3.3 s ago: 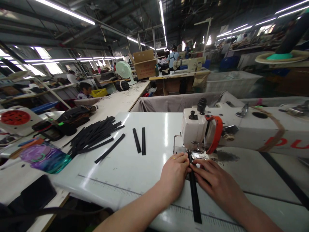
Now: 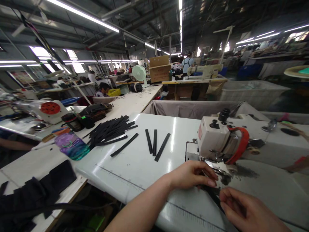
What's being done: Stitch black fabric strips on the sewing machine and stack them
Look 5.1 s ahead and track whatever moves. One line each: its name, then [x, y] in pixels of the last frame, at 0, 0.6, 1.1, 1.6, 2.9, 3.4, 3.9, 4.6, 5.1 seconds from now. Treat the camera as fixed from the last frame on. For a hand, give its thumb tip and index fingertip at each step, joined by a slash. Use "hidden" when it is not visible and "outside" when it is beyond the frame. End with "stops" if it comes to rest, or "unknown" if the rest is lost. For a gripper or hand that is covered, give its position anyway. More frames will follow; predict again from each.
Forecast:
black fabric strip: [163, 147] [163, 147] [163, 147] [163, 147] [163, 147] [163, 147] [163, 147] [163, 147] [153, 180]
black fabric strip: [216, 196] [209, 200] [205, 185] [206, 188] [206, 173] [206, 171] [206, 168] [204, 166] [205, 165]
left hand: [220, 187]/[215, 182] [201, 170]/[203, 173] [201, 166]/[203, 168] [202, 170]/[204, 173] [202, 169]/[204, 174] [202, 169]/[205, 173] [203, 169]/[205, 172] [198, 162]/[203, 164] [198, 160]/[197, 164]
right hand: [219, 200]/[217, 204] [219, 196]/[201, 182] [214, 186]/[202, 177] [212, 186]/[202, 176] [214, 186]/[206, 183] [213, 177]/[203, 167] [213, 178]/[204, 167] [214, 178]/[206, 170] [214, 179]/[206, 170]

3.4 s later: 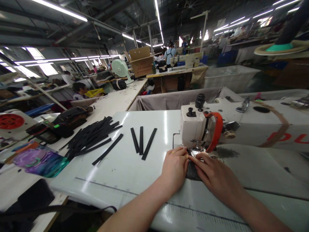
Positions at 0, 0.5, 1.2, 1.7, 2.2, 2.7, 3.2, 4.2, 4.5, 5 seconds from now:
black fabric strip: [149, 144] [149, 144] [149, 144] [141, 180] [128, 176] [115, 171] hidden hidden hidden hidden
black fabric strip: [190, 161] [190, 159] [188, 156] [188, 154] [193, 181] [191, 181] [191, 179] [189, 188] stops
black fabric strip: [135, 140] [135, 140] [135, 140] [135, 140] [135, 140] [133, 136] [119, 127] stops
black fabric strip: [141, 140] [141, 140] [141, 140] [141, 140] [141, 140] [141, 135] [122, 129] stops
left hand: [189, 159]/[192, 161] [190, 159]/[192, 160] [184, 152]/[189, 154] [185, 150]/[184, 155] [189, 152]/[184, 151] [152, 148]/[156, 138] [150, 144]/[154, 141] [194, 175]/[193, 163] stops
right hand: [198, 165]/[189, 156] [199, 166]/[191, 156] [200, 166]/[192, 159] [200, 167]/[192, 159] [200, 172]/[191, 169] [201, 174]/[193, 169] [199, 172]/[193, 169] [195, 180]/[190, 172] [196, 179]/[190, 169] [197, 176]/[190, 169]

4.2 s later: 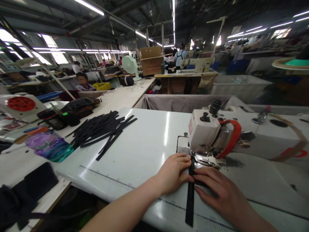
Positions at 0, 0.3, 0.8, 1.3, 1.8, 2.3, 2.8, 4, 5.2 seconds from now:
black fabric strip: [191, 191] [191, 191] [192, 192] [192, 192] [195, 194] [195, 182] [194, 169] [192, 159] [192, 159]
left hand: [197, 179]/[196, 167] [197, 178]/[196, 168] [197, 177]/[195, 169] [193, 175]/[195, 166] [192, 173]/[196, 166] [193, 166]/[195, 162] [193, 166]/[195, 164] [193, 165]/[193, 165] [193, 161]/[190, 153]
right hand: [198, 184]/[193, 176] [198, 183]/[193, 173] [199, 180]/[193, 173] [202, 179]/[194, 173] [203, 177]/[194, 173] [204, 182]/[197, 183] [202, 178]/[196, 174] [203, 172]/[195, 168] [203, 172]/[195, 167]

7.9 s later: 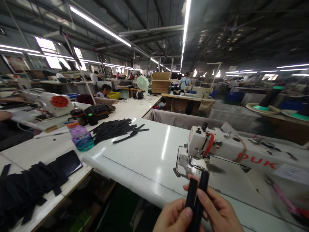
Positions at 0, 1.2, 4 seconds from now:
black fabric strip: [196, 198] [198, 206] hidden
left hand: [191, 211]/[205, 220] [199, 220]/[198, 223] unknown
right hand: [199, 193]/[190, 182] [204, 202]/[195, 191] unknown

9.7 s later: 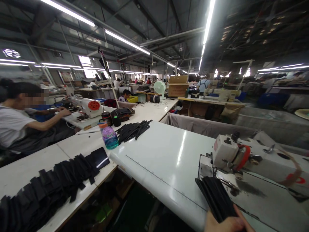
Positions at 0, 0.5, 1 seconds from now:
bundle of black fabric strips: [217, 198] [288, 206] [293, 212]
left hand: [232, 216]/[225, 202] [300, 214]/[269, 190] [284, 201]/[273, 195]
right hand: [221, 225]/[221, 195] [306, 228]/[293, 207] outside/[305, 215]

